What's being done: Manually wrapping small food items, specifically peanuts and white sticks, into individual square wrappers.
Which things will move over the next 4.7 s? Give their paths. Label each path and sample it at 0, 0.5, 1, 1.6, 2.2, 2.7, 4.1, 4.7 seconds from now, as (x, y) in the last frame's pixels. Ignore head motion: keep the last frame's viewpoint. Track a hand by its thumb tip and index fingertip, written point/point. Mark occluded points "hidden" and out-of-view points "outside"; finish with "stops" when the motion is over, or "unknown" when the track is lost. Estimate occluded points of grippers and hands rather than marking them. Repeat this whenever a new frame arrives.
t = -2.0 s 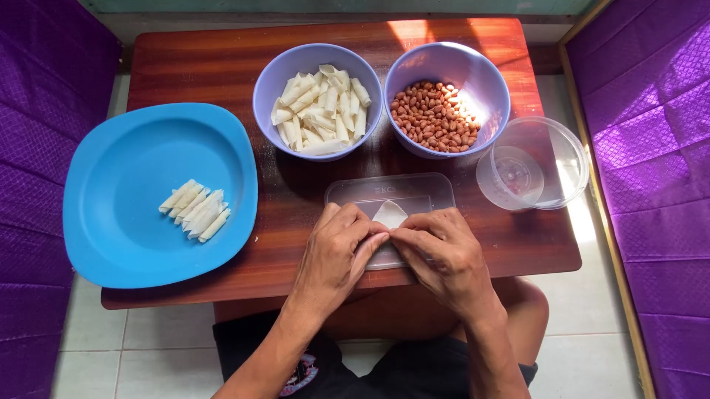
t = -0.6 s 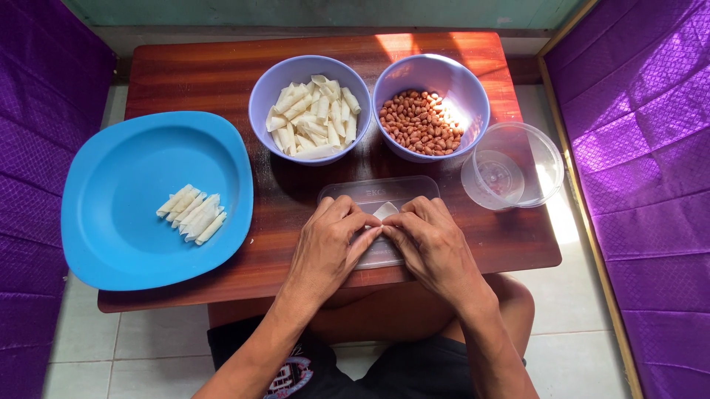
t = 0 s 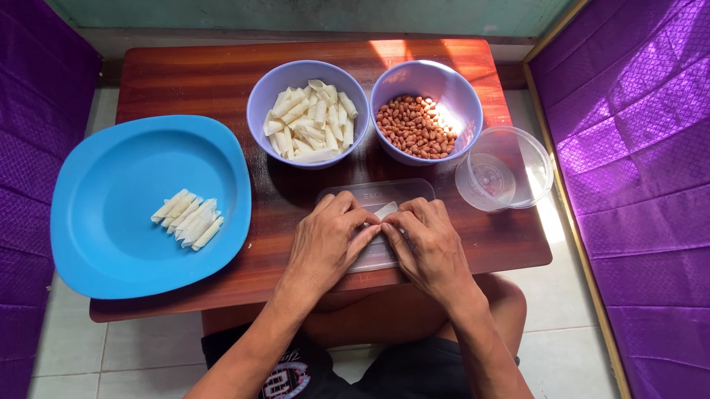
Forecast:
white square wrapper: (385, 213) (381, 213) (377, 225) (375, 230) (375, 235) (371, 238) (389, 231) (372, 218)
clear round plastic container: (504, 170) (504, 170) (504, 170) (504, 170) (504, 170) (504, 170) (504, 170) (488, 197)
left hand: (377, 230)/(373, 227) (374, 228)/(370, 224) (384, 235)/(380, 230) (380, 243)/(374, 238) (378, 246)/(374, 240) (379, 253)/(359, 249) (388, 235)/(383, 232) (373, 223)/(365, 224)
right hand: (385, 223)/(384, 226) (382, 221)/(384, 224) (390, 230)/(385, 232) (387, 246)/(377, 240) (386, 250)/(381, 244) (384, 255)/(372, 247) (458, 213)/(459, 202) (462, 244)/(469, 219)

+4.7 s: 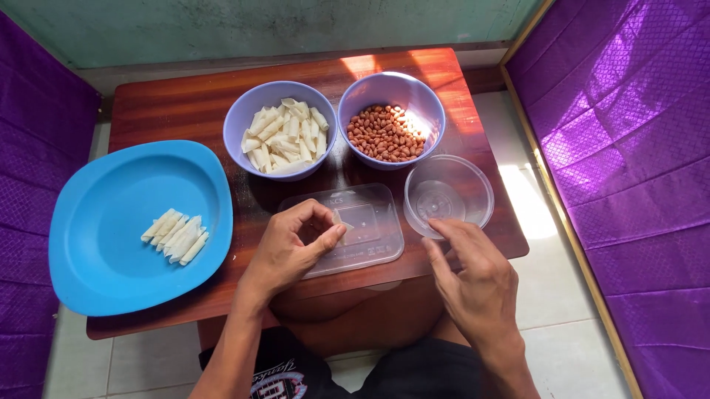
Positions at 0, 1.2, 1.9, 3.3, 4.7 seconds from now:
white square wrapper: (341, 227) (362, 219) (343, 239) (332, 212) (346, 218)
left hand: (342, 232)/(335, 234) (366, 238)/(359, 232) (347, 250)/(349, 248) (333, 230)/(336, 202) (347, 240)/(347, 227)
right hand: (428, 246)/(433, 220) (369, 252)/(369, 227) (347, 256)/(348, 241) (339, 226)/(331, 213) (349, 227)/(337, 218)

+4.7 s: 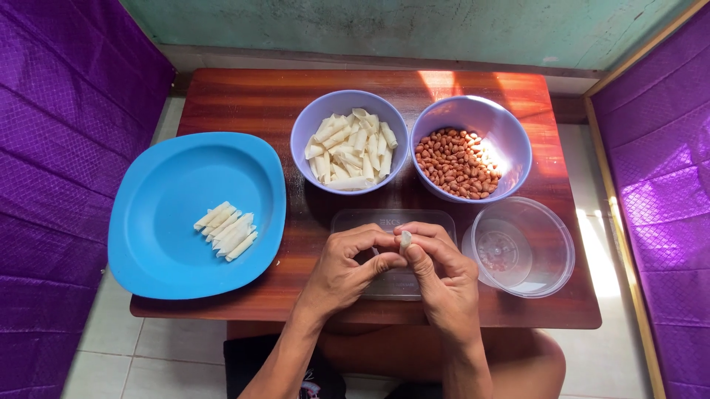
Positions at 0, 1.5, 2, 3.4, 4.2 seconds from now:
white square wrapper: (404, 241) (204, 203) stops
white square wrapper: (351, 183) (351, 183) (351, 183) (341, 178) (363, 216)
left hand: (401, 264)/(403, 250) (180, 207)/(195, 204) (174, 198)/(192, 195) (287, 157)/(298, 137) (353, 217)/(351, 187)
right hand: (406, 251)/(394, 239) (204, 195)/(217, 200) (197, 189)/(207, 198) (350, 169)/(349, 163) (375, 217)/(368, 198)

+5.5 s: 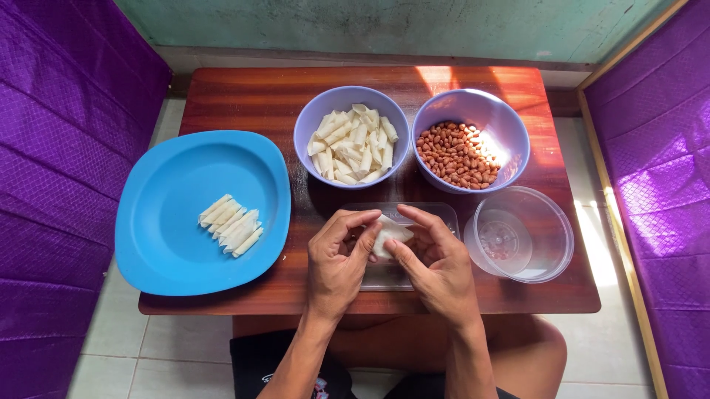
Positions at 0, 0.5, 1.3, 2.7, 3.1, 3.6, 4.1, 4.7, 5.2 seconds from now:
left hand: (383, 233)/(382, 217) (376, 232)/(367, 205) (379, 235)/(389, 238) (376, 233)/(386, 217) (379, 229)/(389, 215) (384, 235)/(393, 224) (385, 234)/(384, 235) (373, 230)/(381, 220) (372, 237)/(383, 228)
right hand: (389, 250)/(397, 209) (390, 242)/(394, 224) (407, 243)/(391, 250) (398, 234)/(398, 223) (396, 234)/(397, 222) (419, 227)/(400, 217) (399, 237)/(394, 235) (398, 247)/(399, 231) (393, 252)/(389, 228)

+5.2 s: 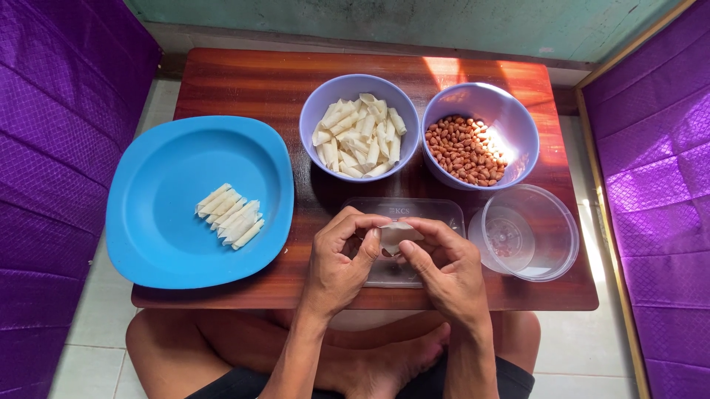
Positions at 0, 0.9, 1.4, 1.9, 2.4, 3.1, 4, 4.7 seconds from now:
left hand: (381, 230)/(393, 222) (390, 244)/(398, 233) (379, 234)/(387, 230) (370, 227)/(378, 217) (380, 227)/(386, 217) (404, 191)/(414, 176) (420, 128)/(433, 116) (428, 124)/(439, 112)
right hand: (401, 245)/(398, 221) (402, 244)/(396, 234) (407, 236)/(402, 238) (426, 270)/(398, 240) (419, 260)/(417, 241) (425, 257)/(424, 239) (432, 160)/(423, 157) (462, 146)/(454, 148)

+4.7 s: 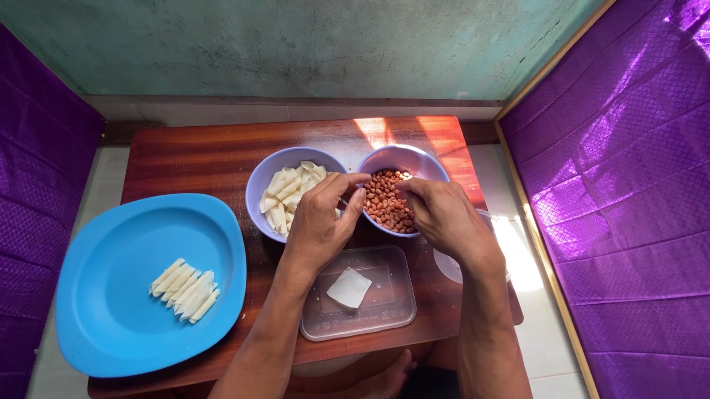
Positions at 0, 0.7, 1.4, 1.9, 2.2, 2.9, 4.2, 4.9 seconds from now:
left hand: (365, 191)/(373, 179) (357, 275)/(369, 263) (350, 317)/(359, 304) (346, 311)/(354, 301) (348, 310)/(355, 302) (339, 311)/(349, 296) (352, 310)/(356, 295) (360, 308)/(360, 301)
right hand: (400, 203)/(394, 205) (374, 296)/(364, 292) (357, 334)/(354, 329) (361, 322)/(360, 315) (363, 324)/(363, 314) (369, 316)/(368, 309) (389, 295)/(388, 283) (378, 305)/(372, 293)

